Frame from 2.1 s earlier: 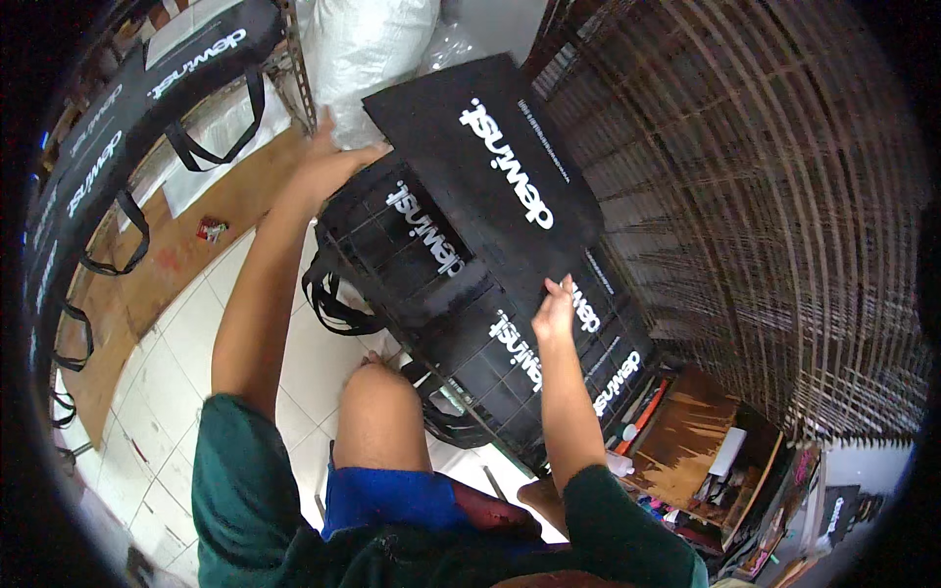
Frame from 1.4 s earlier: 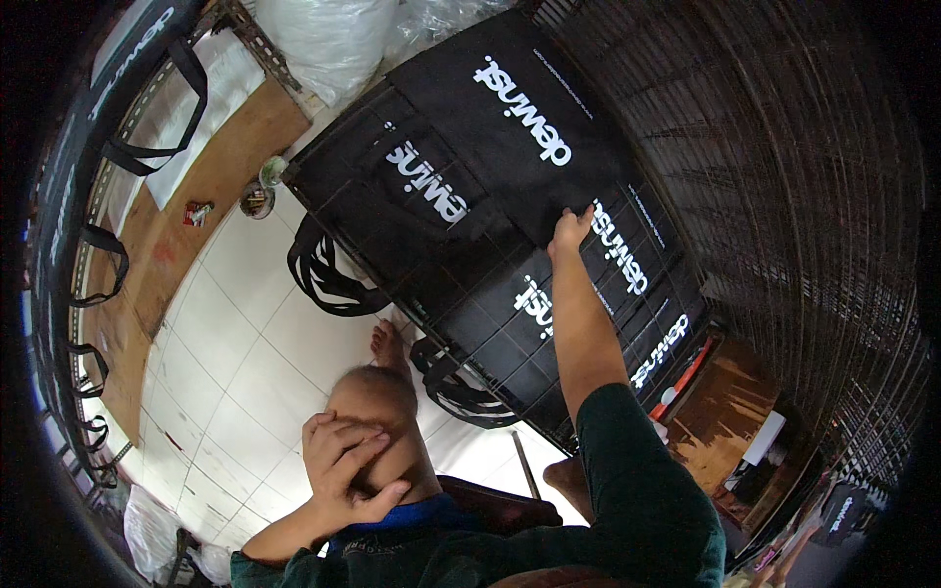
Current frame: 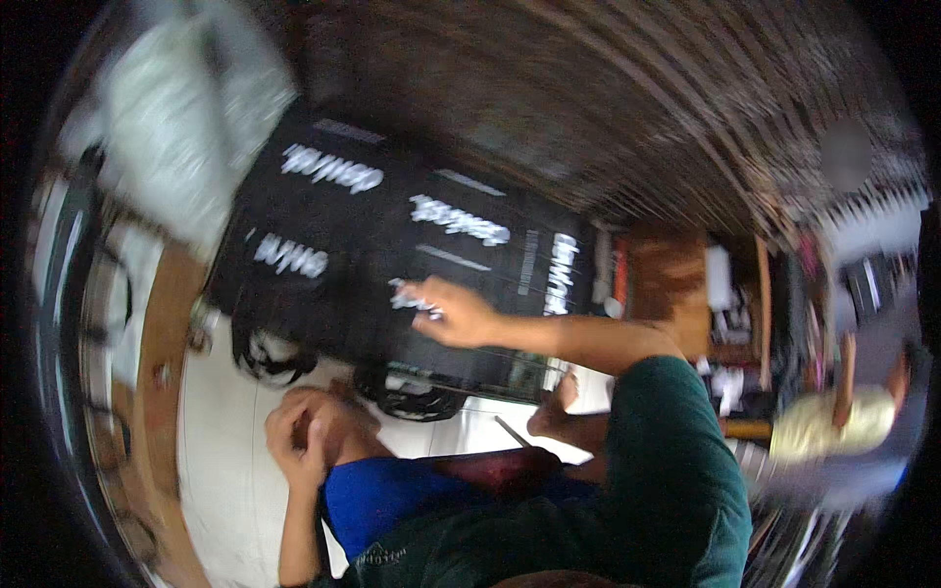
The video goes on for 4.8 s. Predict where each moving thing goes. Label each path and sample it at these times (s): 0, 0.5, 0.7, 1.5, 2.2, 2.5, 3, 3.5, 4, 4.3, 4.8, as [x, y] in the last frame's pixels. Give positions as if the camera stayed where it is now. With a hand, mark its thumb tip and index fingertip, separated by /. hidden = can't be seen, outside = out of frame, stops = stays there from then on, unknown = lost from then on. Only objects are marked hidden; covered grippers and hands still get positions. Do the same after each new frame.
black dewinst tote bag: hidden hidden hidden [832, 355] [490, 392] [303, 251] [292, 264] [292, 256] stops
left hand: [318, 422]/[307, 409] [323, 407]/[312, 394] [331, 410]/[315, 398] [422, 424]/[401, 405] [269, 375]/[329, 345] [98, 365]/[104, 291] [240, 359]/[236, 354] [245, 368]/[239, 359] [241, 367]/[234, 357] [236, 364]/[229, 355] [239, 375]/[220, 392]
right hand: [422, 324]/[405, 292] [644, 402]/[649, 405] [728, 389]/[719, 396] [827, 370]/[826, 363] [640, 246]/[668, 194] [390, 194]/[413, 121] [376, 307]/[392, 275] [376, 304]/[395, 276] [373, 304]/[395, 276] [375, 303]/[397, 277] [382, 300]/[402, 278]

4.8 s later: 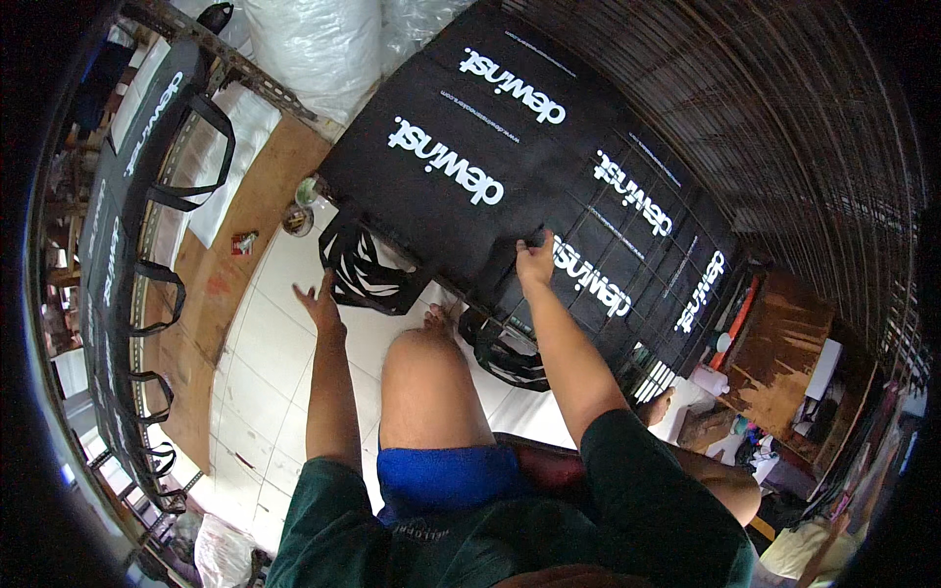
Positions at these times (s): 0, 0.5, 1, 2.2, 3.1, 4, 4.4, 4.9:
black dewinst tote bag: hidden hidden hidden hidden hidden [745, 272] [661, 203] [656, 199]
left hand: [330, 275]/[300, 283] [357, 331]/[348, 320] unknown
right hand: [521, 246]/[549, 231] [632, 341]/[640, 319] [708, 485]/[725, 461] [824, 531]/[835, 520] unknown

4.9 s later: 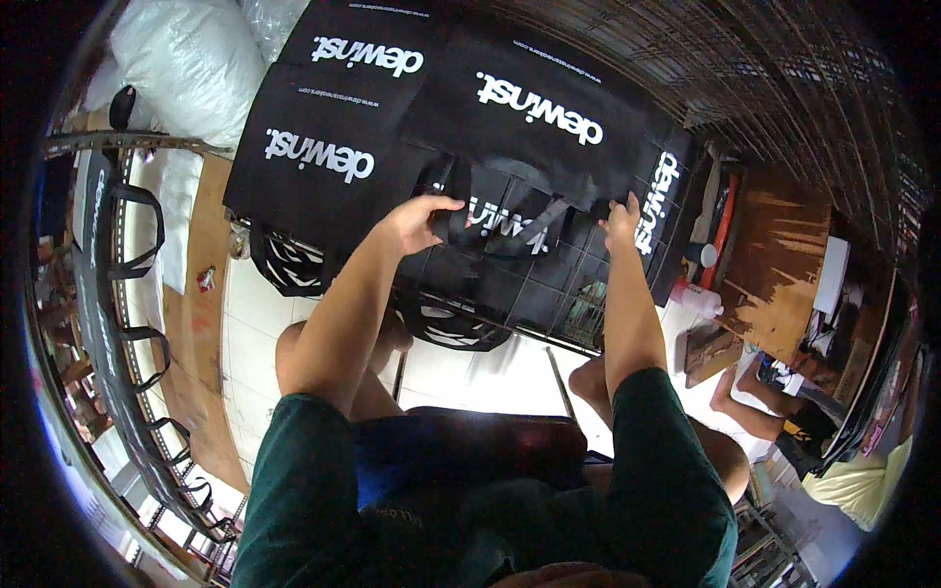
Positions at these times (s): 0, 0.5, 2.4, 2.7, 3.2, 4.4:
left hand: [462, 204]/[469, 198] [458, 244]/[436, 238] [567, 425]/[577, 380] [531, 492]/[544, 455] [523, 423]/[518, 379] [501, 395]/[495, 371]
right hand: [613, 204]/[629, 192] [610, 207]/[624, 196] [686, 263]/[695, 245] [753, 392]/[780, 346] [723, 446]/[752, 409] [847, 494]/[842, 458]

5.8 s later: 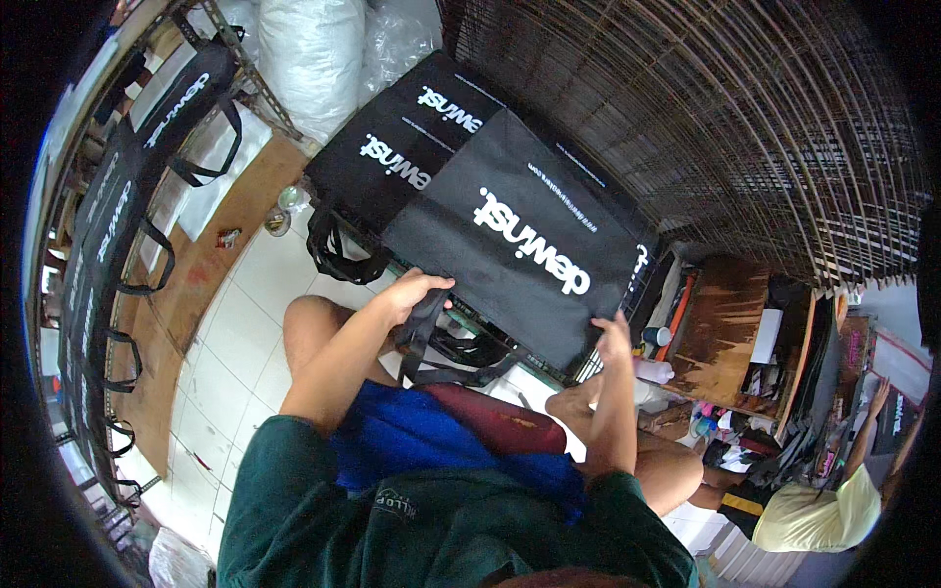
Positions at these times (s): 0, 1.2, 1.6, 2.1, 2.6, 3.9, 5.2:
black dewinst tote bag: [522, 243] [507, 262] [506, 265] [509, 264] stops
left hand: [451, 279]/[449, 283] [441, 296]/[430, 288] [437, 295]/[426, 287] [432, 288]/[415, 281] [537, 390]/[540, 372] [503, 383]/[489, 369] [505, 386]/[492, 371]
right hand: [596, 323]/[607, 300] [567, 321]/[579, 311] [567, 319]/[578, 311] [571, 326]/[583, 321] [664, 327]/[675, 307] [618, 382]/[631, 335] [594, 379]/[604, 334]

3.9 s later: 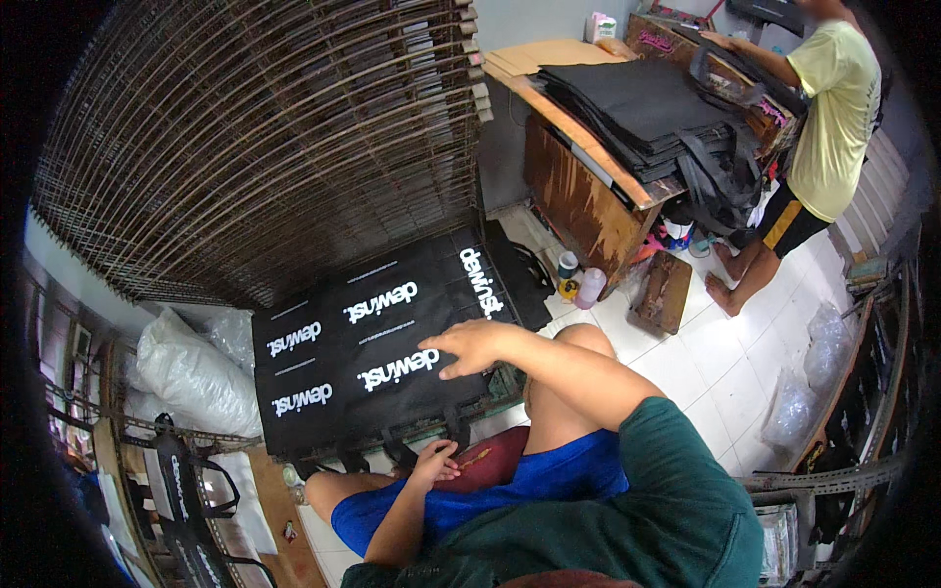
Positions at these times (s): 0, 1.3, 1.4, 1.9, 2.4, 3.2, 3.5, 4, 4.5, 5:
left hand: [455, 445]/[451, 444] [458, 445]/[452, 444] [458, 445]/[452, 444] [459, 444]/[452, 442] [467, 440]/[460, 437] [468, 436]/[462, 434] [467, 440]/[461, 438] [462, 447]/[454, 443] [448, 455]/[443, 449] [437, 465]/[434, 461]
right hand: [446, 379]/[423, 346] [444, 392]/[421, 363] [445, 393]/[421, 363] [446, 391]/[425, 363] [451, 393]/[426, 363] [453, 397]/[428, 370] [428, 400]/[411, 376] [440, 340]/[436, 295] [619, 213]/[611, 205] [796, 154]/[766, 166]

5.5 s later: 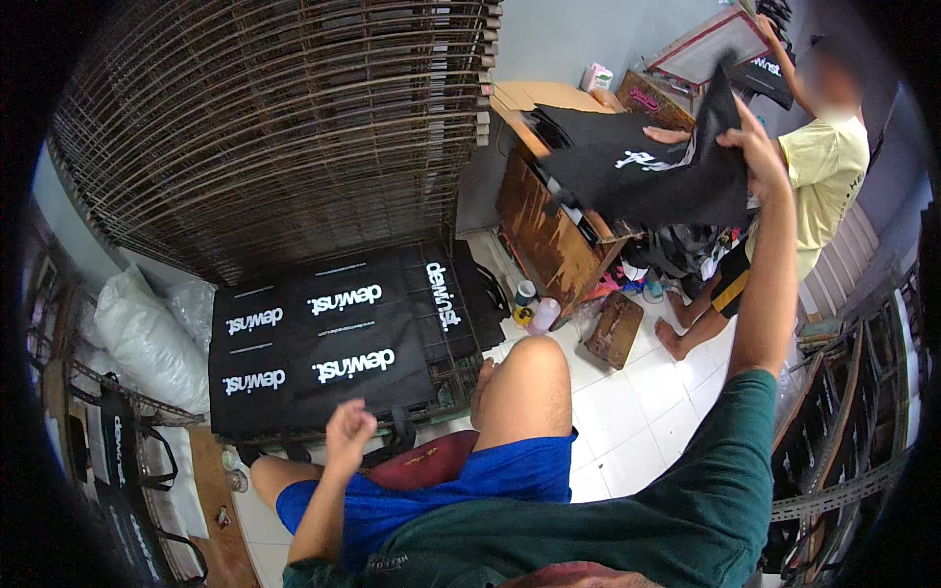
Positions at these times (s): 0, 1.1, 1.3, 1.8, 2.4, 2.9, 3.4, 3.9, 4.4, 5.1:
black dewinst tote bag: [654, 165] [375, 284] [317, 347] [265, 385] [438, 287] stops
wire drying rack tray: hidden hidden hidden hidden [339, 210] [339, 210] [339, 210] [339, 210] [328, 200] [338, 351]
left hand: [371, 421]/[362, 403] [228, 300]/[271, 280] [207, 276]/[250, 265] [165, 346]/[202, 336] [377, 304]/[378, 305] [399, 332]/[399, 327] [396, 336]/[396, 329] [359, 304]/[351, 293] [260, 175]/[275, 174] [365, 397]/[382, 402]
right hand: [729, 139]/[723, 93] [559, 151]/[556, 116] [496, 407]/[491, 437] [408, 429]/[383, 417] [532, 303]/[522, 278] [504, 332]/[505, 308] [504, 332]/[505, 309] [503, 334]/[505, 313] [527, 339]/[543, 324] [622, 422]/[636, 408]

